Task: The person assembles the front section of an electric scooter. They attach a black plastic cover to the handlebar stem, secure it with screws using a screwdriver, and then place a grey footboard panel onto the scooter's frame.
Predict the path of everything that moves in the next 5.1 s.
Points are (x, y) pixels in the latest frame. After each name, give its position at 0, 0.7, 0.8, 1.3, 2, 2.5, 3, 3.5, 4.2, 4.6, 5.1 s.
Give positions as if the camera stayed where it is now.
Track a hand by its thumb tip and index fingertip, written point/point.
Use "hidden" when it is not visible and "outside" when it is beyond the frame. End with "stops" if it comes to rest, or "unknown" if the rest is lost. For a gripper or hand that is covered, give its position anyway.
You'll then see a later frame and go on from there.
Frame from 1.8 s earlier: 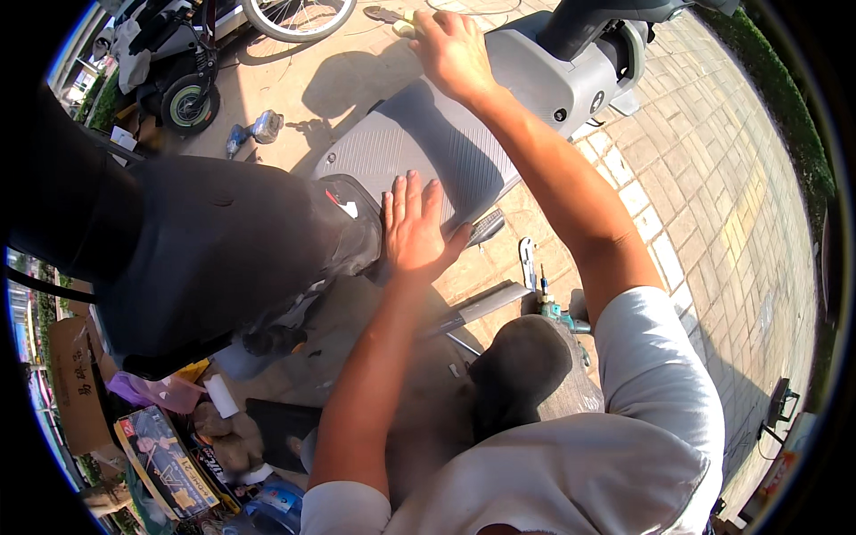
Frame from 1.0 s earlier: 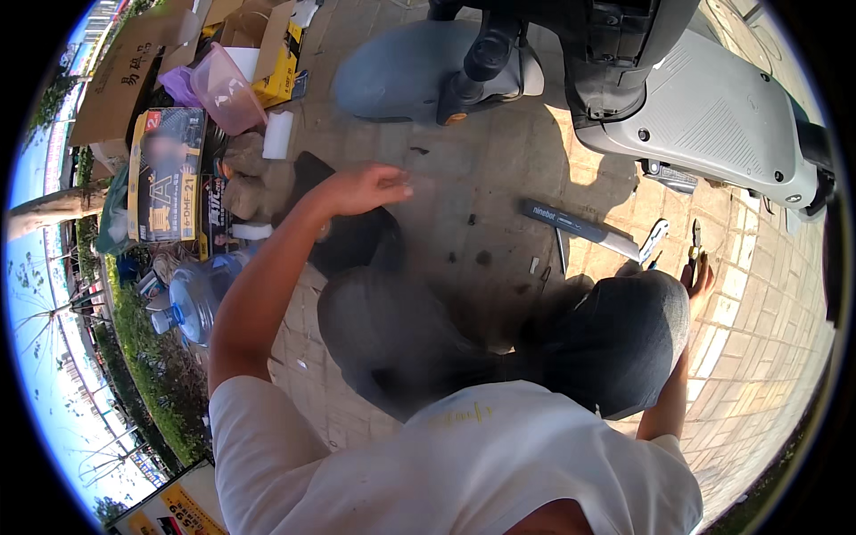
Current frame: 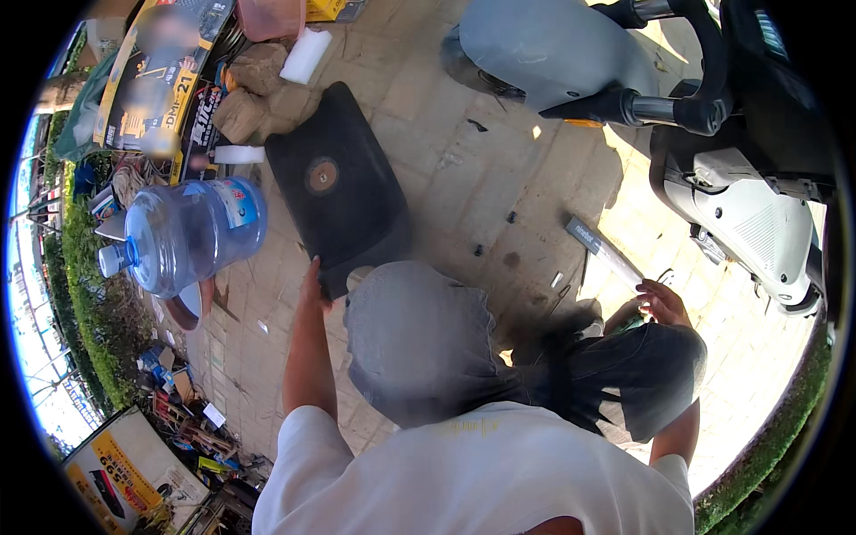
black plastic panel with round emblem: (337, 185) (315, 229) stops
left hand: (315, 255)/(330, 263) (292, 266)/(291, 270) (310, 228)/(312, 218) (651, 290)/(639, 253) (264, 375)/(278, 364) (66, 159)/(82, 174) unknown
right hand: (657, 295)/(646, 283) (699, 323)/(691, 281) (673, 332)/(681, 277) (584, 319)/(585, 308) (523, 271)/(549, 246) (572, 43)/(569, 131) unknown

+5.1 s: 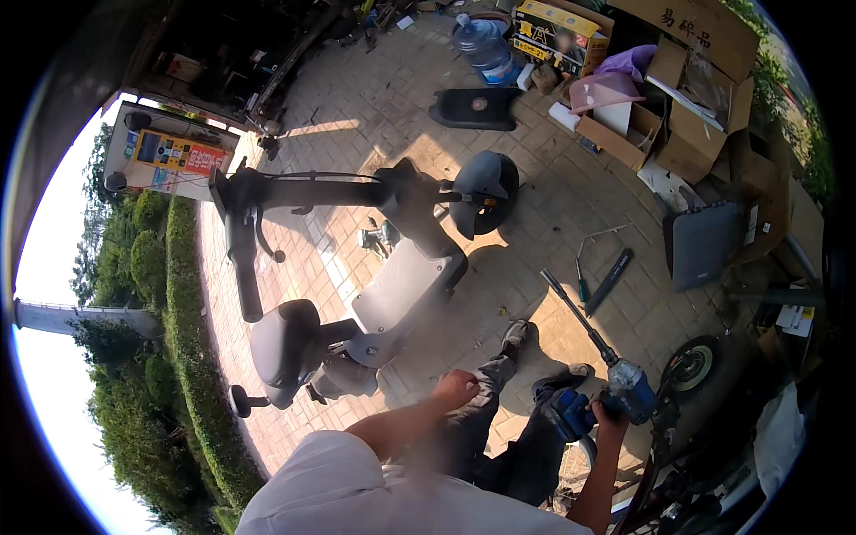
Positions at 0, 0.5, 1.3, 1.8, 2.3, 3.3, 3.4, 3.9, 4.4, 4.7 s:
blue cordless impact driver: (605, 401) (536, 402) (407, 334) (404, 308) (368, 332) (350, 331) (353, 330) (357, 336) (357, 335) (348, 325)
left hand: (476, 390)/(473, 383) (332, 347)/(328, 343) (303, 316)/(296, 308) stops
right hand: (592, 402)/(601, 394) (538, 397)/(549, 387) (416, 342)/(434, 327) (413, 316)/(425, 311) (383, 344)/(396, 337) (370, 339)/(376, 333) (372, 339)/(378, 333) (377, 344)/(383, 338) (379, 343)/(383, 337) (368, 329)/(372, 323)

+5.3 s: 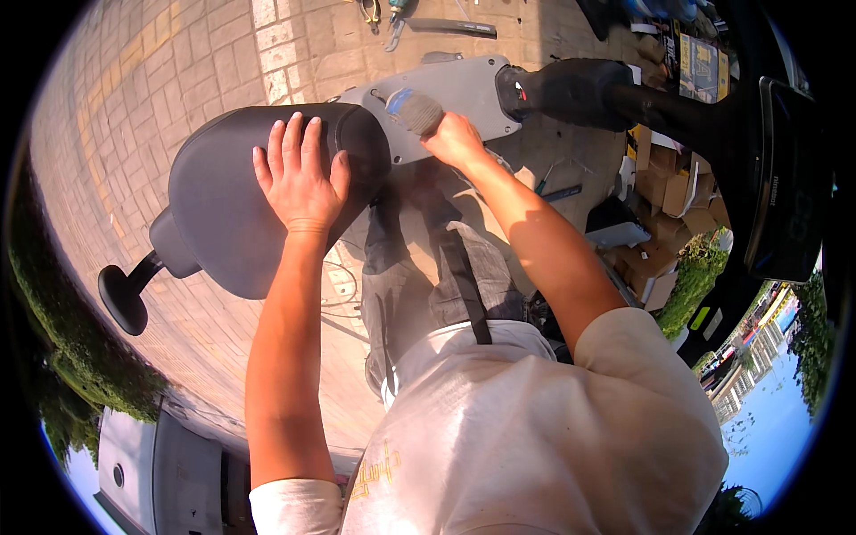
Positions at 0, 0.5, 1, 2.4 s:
blue cordless impact driver: (428, 120) (393, 85) (393, 89) (541, 104)
right hand: (426, 139)/(432, 128) (408, 104)/(405, 98) (412, 106)/(404, 100) (527, 91)/(530, 97)

